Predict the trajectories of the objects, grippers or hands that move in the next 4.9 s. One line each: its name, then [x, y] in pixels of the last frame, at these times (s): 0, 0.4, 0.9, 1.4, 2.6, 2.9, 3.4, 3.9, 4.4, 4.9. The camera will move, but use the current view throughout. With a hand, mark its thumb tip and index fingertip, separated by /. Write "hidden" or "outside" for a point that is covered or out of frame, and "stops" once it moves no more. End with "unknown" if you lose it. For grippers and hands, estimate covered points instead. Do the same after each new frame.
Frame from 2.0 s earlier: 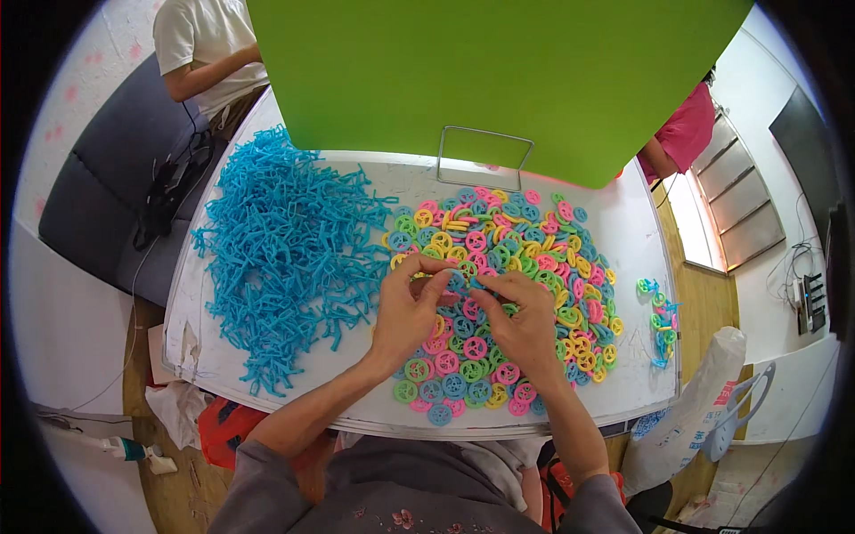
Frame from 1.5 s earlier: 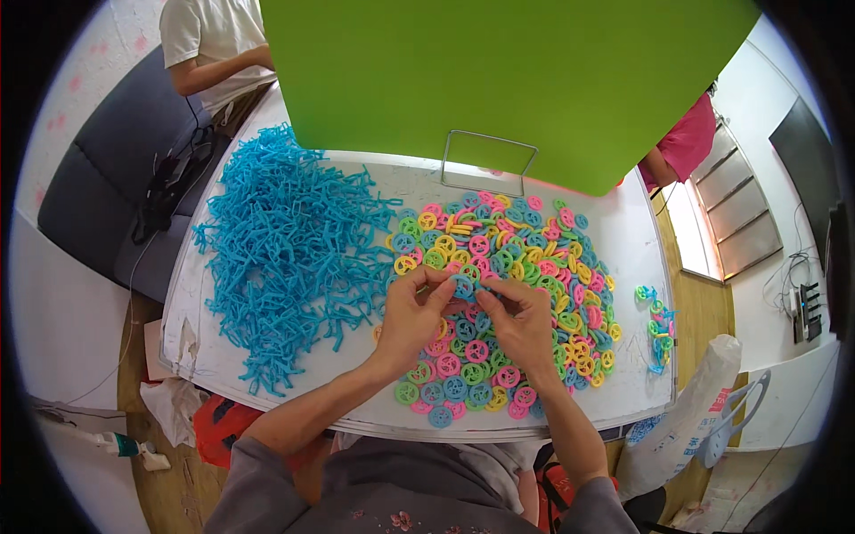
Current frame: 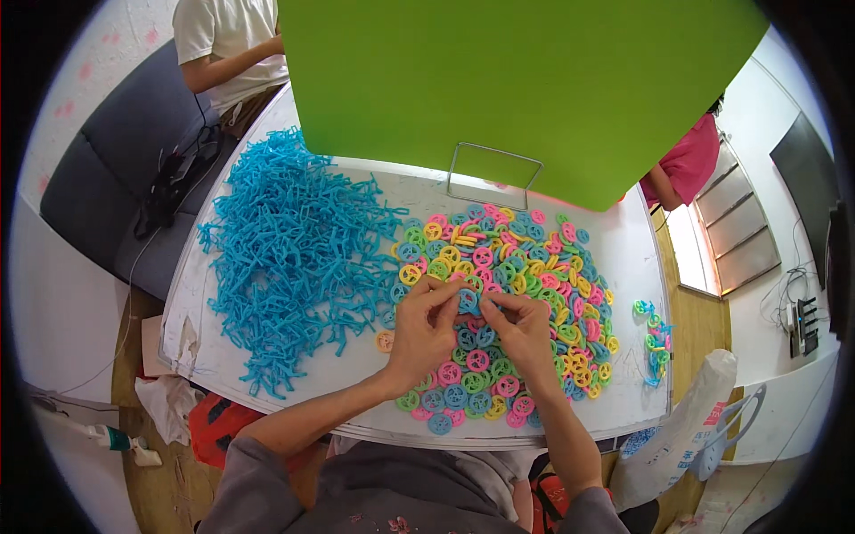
blue toy bicycle frame with blue wheel: [481, 302] [482, 299] [481, 302] [482, 296] [490, 297] [667, 306] [664, 330] stops
blue plastic toy wheel: [466, 302] [470, 299] [470, 301] [470, 298] [450, 289] hidden hidden hidden hidden hidden
blue toy bicycle frame: hidden hidden hidden hidden hidden hidden hidden hidden [417, 255] [467, 308]
left hand: [456, 298]/[469, 285] [459, 299]/[470, 283] [458, 304]/[469, 287] [459, 302]/[469, 283] [451, 297]/[448, 272] [454, 291]/[461, 277] [358, 220]/[347, 198] [372, 277]/[369, 265] [410, 260]/[413, 247] [458, 296]/[465, 282]
right hand: [481, 305]/[478, 297] [486, 301]/[481, 297] [486, 301]/[479, 298] [490, 301]/[491, 286] [497, 310]/[509, 292] [660, 317]/[660, 310] [674, 326]/[688, 321] [552, 272]/[550, 264] [468, 304]/[466, 278] [483, 298]/[475, 284]

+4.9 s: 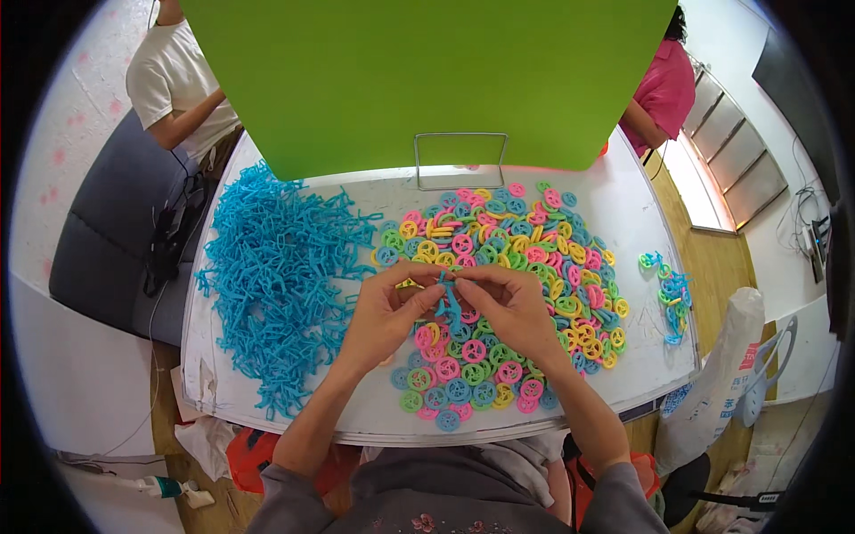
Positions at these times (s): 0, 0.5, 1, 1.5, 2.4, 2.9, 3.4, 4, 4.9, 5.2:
blue toy bicycle frame: [449, 302] [461, 292] [448, 288] [441, 281] [505, 282] [486, 291] [479, 286] [477, 279] [470, 293] [470, 295]
yellow plastic toy wheel: hidden hidden hidden hidden [428, 249] [450, 278] [446, 285] [451, 279] [451, 285] [451, 288]
left hand: [436, 291]/[441, 276] [440, 296]/[453, 269] [455, 308]/[457, 266] [439, 298]/[441, 273] [428, 257]/[421, 241] [446, 276]/[453, 264] [446, 282]/[446, 276] [445, 283]/[448, 268] stops
right hand: [462, 288]/[454, 275] [470, 285]/[457, 273] [471, 286]/[462, 273] [461, 300]/[456, 266] [509, 260]/[501, 249] [491, 295]/[478, 289] [469, 295]/[465, 277] [468, 286]/[465, 275] [466, 299]/[466, 283] [465, 304]/[466, 291]

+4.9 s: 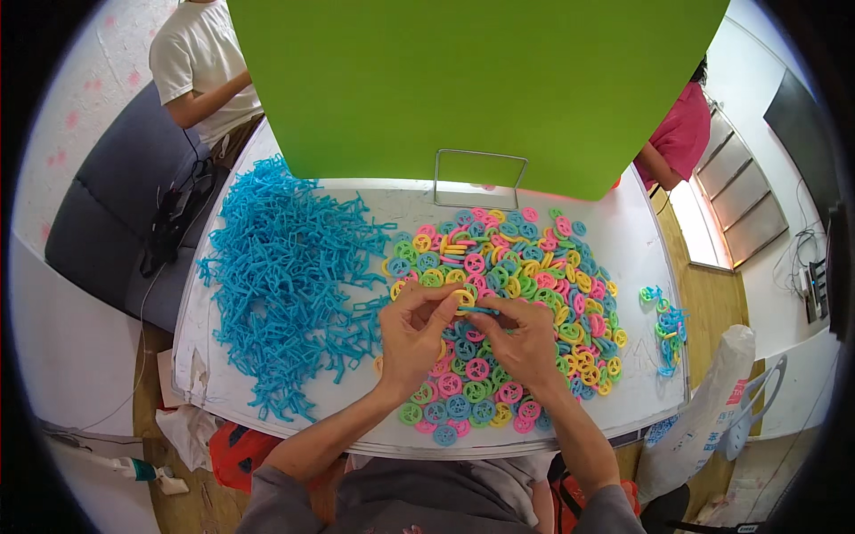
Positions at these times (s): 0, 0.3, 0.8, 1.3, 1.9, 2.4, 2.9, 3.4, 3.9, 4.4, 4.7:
blue toy bicycle frame: [480, 311] [479, 314] [478, 313] [463, 318] [472, 319] [473, 318] [472, 326] [471, 312] [471, 313] [506, 275] [501, 284]
yellow plastic toy wheel: [462, 302] [463, 304] [462, 305] [449, 309] [457, 311] [454, 310] [454, 317] [453, 308] [452, 296] hidden hidden
yellow plastic toy wheel: hidden hidden hidden hidden hidden hidden hidden hidden hidden [406, 286] [432, 275]
left hand: [452, 301]/[457, 288] [454, 305]/[459, 291] [457, 304]/[461, 293] [440, 306]/[439, 303] [449, 307]/[451, 301] [446, 307]/[454, 294] [445, 311]/[458, 304] [444, 301]/[460, 297] [453, 298]/[458, 283] [417, 287]/[410, 276] [429, 280]/[425, 273]
right hand: [475, 317]/[477, 301] [473, 322]/[475, 309] [470, 321]/[470, 313] [458, 326]/[461, 314] [469, 325]/[473, 318] [466, 322]/[465, 321] [463, 327]/[464, 328] [468, 322]/[469, 317] [486, 317]/[481, 282] [516, 286]/[517, 265] [507, 295]/[508, 276]

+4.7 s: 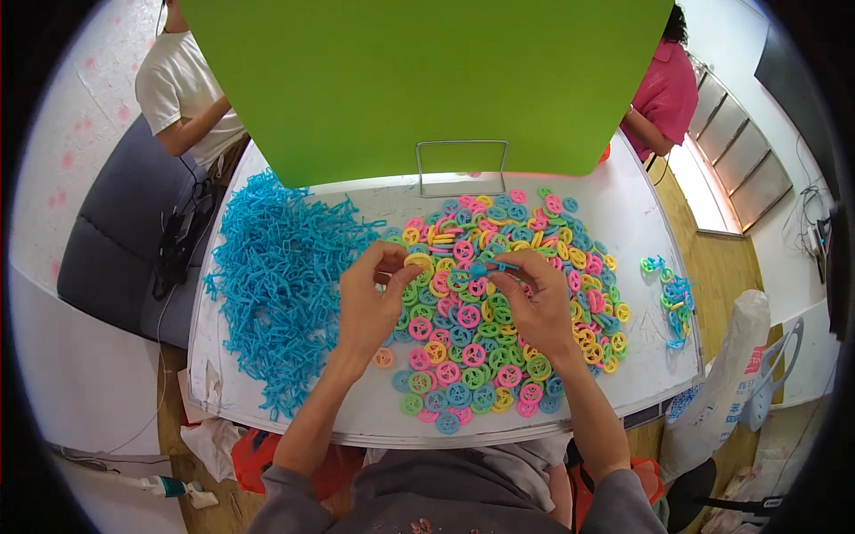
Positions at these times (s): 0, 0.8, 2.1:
blue toy bicycle frame: [486, 268] [466, 287] [462, 293]
yellow plastic toy wheel: [418, 266] [433, 288] [437, 292]
left hand: [416, 272]/[411, 265] [430, 285]/[432, 278] [429, 291]/[435, 280]
right hand: [494, 279]/[492, 259] [473, 293]/[473, 280] [473, 287]/[462, 287]

